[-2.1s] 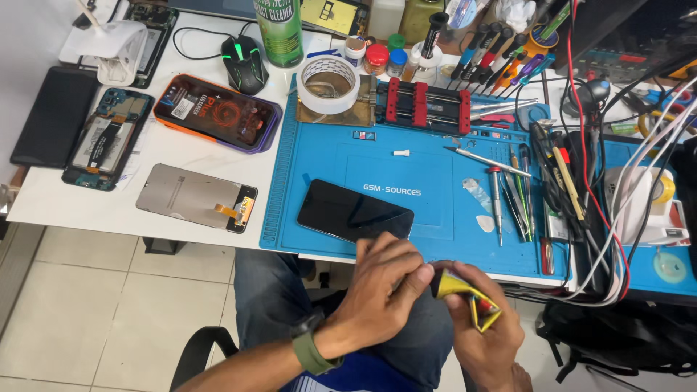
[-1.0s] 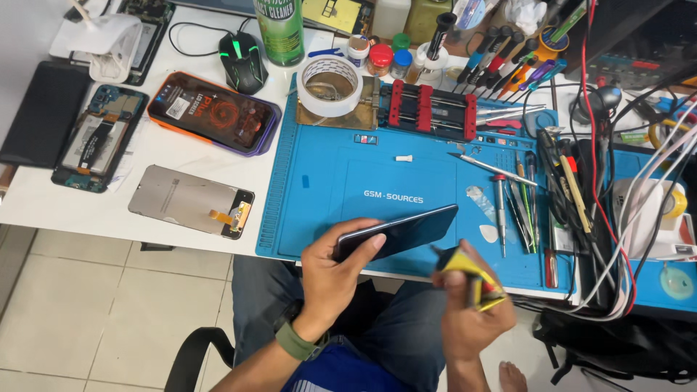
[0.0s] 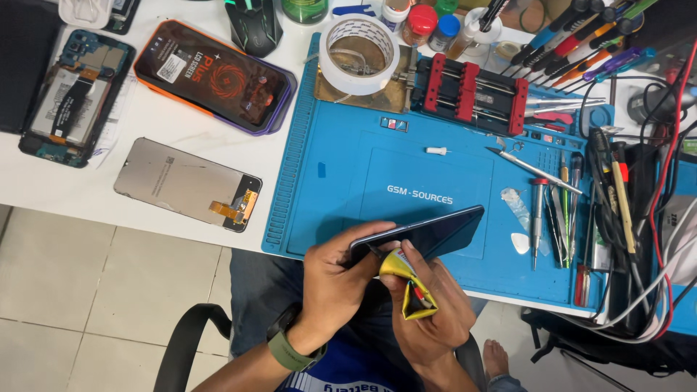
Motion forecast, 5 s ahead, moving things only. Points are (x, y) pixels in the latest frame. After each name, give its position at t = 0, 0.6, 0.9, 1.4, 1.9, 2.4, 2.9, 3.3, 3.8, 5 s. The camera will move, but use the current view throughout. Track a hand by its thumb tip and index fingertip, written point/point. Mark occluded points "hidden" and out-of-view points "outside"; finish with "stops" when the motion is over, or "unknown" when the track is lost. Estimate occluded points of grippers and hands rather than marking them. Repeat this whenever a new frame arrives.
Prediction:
yellow glue tube: (408, 282) (422, 277) (425, 277) (433, 275) (447, 271) (459, 268) (471, 263) (483, 261) (499, 257) (544, 248)
left hand: (386, 245)/(390, 225) (389, 246)/(391, 226) (390, 248)/(390, 226) (391, 248)/(389, 226) (394, 247)/(389, 226) (393, 246)/(387, 228) (392, 246)/(386, 228) (390, 248)/(384, 226) (392, 248)/(386, 228) (409, 238)/(418, 183)
right hand: (384, 274)/(409, 247) (399, 266)/(425, 244) (403, 268)/(430, 244) (412, 265)/(434, 242) (429, 262)/(448, 241) (440, 258)/(461, 239) (454, 252)/(469, 237) (465, 250)/(477, 239) (481, 244)/(489, 240) (542, 240)/(517, 243)

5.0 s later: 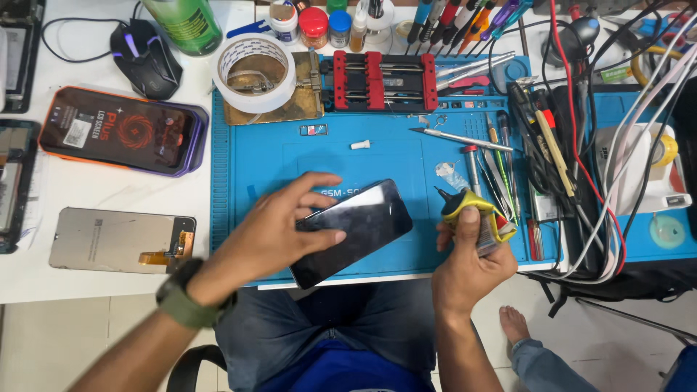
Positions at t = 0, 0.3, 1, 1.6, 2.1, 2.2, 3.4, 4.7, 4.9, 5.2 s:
black smartphone: (348, 232) (349, 224) (377, 232) (379, 232) (379, 233) (377, 231) (379, 234) (362, 220) (366, 228) (368, 227)
yellow glue tube: (477, 216) (484, 214) (423, 285) (417, 283) (428, 278) (430, 275) (472, 255) (442, 264) (380, 285) (372, 291)
left hand: (343, 241)/(342, 184) (371, 220)/(381, 191) (373, 249)/(359, 207) (374, 251)/(360, 208) (378, 253)/(361, 213) (380, 253)/(362, 212) (382, 253)/(359, 214) (337, 240)/(323, 221) (338, 251)/(328, 235) (340, 254)/(329, 236)
right hand: (471, 209)/(454, 216) (474, 210)/(466, 207) (399, 280)/(419, 231) (396, 275)/(415, 229) (410, 271)/(422, 230) (413, 269)/(425, 230) (458, 243)/(453, 232) (428, 254)/(419, 250) (356, 281)/(368, 244) (350, 285)/(363, 250)

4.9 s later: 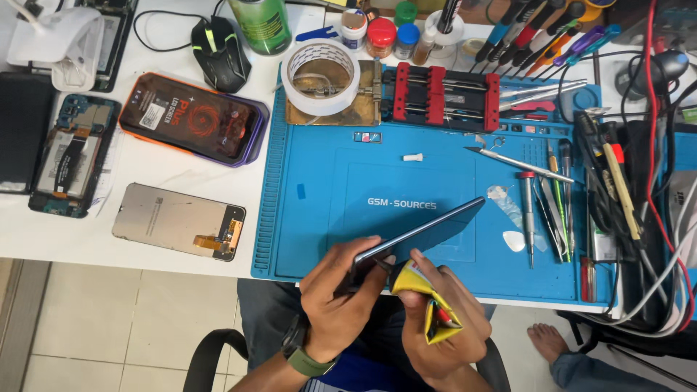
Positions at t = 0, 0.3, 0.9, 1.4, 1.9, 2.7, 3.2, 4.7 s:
yellow glue tube: (426, 299) (416, 304) (432, 294) (437, 291) (449, 284) (466, 274) (480, 266) (512, 246)
left hand: (383, 259)/(378, 241) (385, 261)/(377, 242) (386, 262)/(377, 243) (389, 263)/(376, 242) (388, 263)/(373, 242) (386, 267)/(370, 244) (386, 266)/(369, 245) (381, 268)/(364, 247)
right hand: (403, 292)/(416, 256) (395, 295)/(410, 261) (414, 283)/(425, 255) (418, 282)/(430, 254) (431, 274)/(442, 251) (454, 263)/(449, 266) (468, 255)/(461, 264) (506, 235)/(484, 254)

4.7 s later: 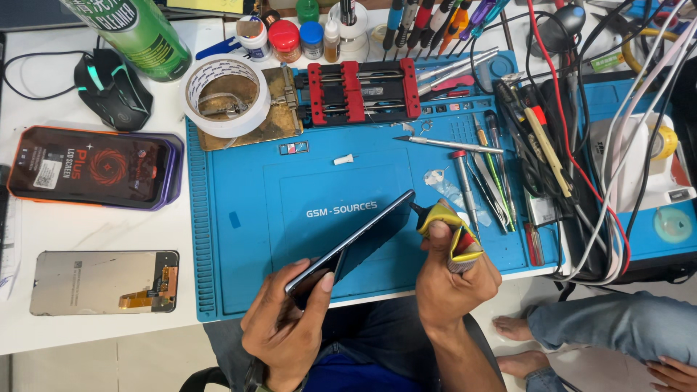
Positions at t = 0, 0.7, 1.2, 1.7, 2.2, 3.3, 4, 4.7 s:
black smartphone: (353, 247) (333, 232) (329, 229) (326, 258) (328, 257) (334, 260) stops
yellow glue tube: (450, 231) (480, 212) (482, 214) (415, 320) (365, 317) (398, 302) (391, 309) (429, 284)
left hand: (328, 282)/(305, 265) (312, 241)/(311, 177) (353, 206)/(349, 179) (332, 265)/(305, 226) (327, 275)/(308, 237) (341, 273)/(313, 243) stops
right hand: (440, 222)/(428, 244) (475, 203)/(456, 212) (479, 206)/(458, 212) (389, 313)/(409, 266) (333, 311)/(360, 256) (372, 299)/(395, 252) (361, 304)/(384, 255) (411, 275)/(419, 243)

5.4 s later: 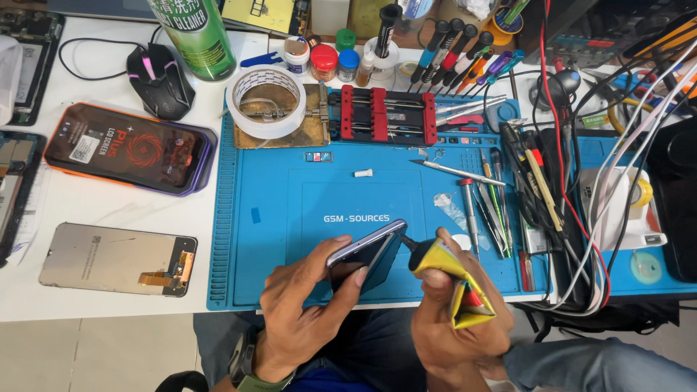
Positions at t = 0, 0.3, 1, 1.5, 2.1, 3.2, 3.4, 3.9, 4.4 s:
black smartphone: (364, 256) (363, 256) (361, 255) (359, 253) (334, 243) (340, 240) stops
yellow glue tube: (453, 281) (450, 281) (457, 274) (451, 274) (487, 284) (497, 242) (473, 231) (458, 230) (444, 257)
small white glue cap: (363, 173) (363, 173) (363, 173) (363, 173) (363, 173) (404, 197) (397, 214) (384, 207) (376, 231)
left hand: (361, 275)/(341, 241) (360, 275)/(342, 241) (358, 272)/(337, 239) (356, 271)/(335, 237) (314, 238)/(278, 224) (414, 209)/(415, 197) (414, 233)/(411, 209) (395, 227)/(393, 206) (376, 243)/(389, 239)
right hand: (441, 267)/(441, 250) (436, 269)/(439, 247) (445, 262)/(441, 252) (435, 264)/(437, 256) (477, 271)/(480, 253) (478, 250)/(485, 212) (451, 241)/(453, 197) (432, 240)/(434, 196) (414, 266)/(424, 225)

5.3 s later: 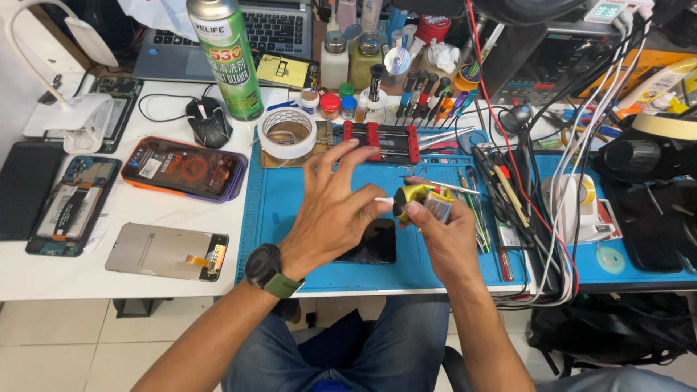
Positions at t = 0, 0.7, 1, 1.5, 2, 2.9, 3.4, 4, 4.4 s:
black smartphone: (348, 241) (345, 239) (348, 241) (363, 243) (366, 242) (367, 248) stops
yellow glue tube: (426, 204) (479, 163) stops
small white glue cap: (384, 203) (448, 172) stops
left hand: (391, 203)/(377, 198) (324, 255)/(304, 223) (321, 239)/(306, 220) (342, 242)/(334, 223) (341, 247)/(333, 223) (344, 257)/(333, 232) (343, 258)/(335, 234) stops
right hand: (407, 204)/(409, 182) (443, 200)/(461, 177) (388, 246)/(413, 198) (365, 267)/(371, 230) (324, 291)/(318, 233) (349, 284)/(350, 239) (334, 289)/(337, 243) (316, 288)/(316, 244) (315, 287)/(319, 239)

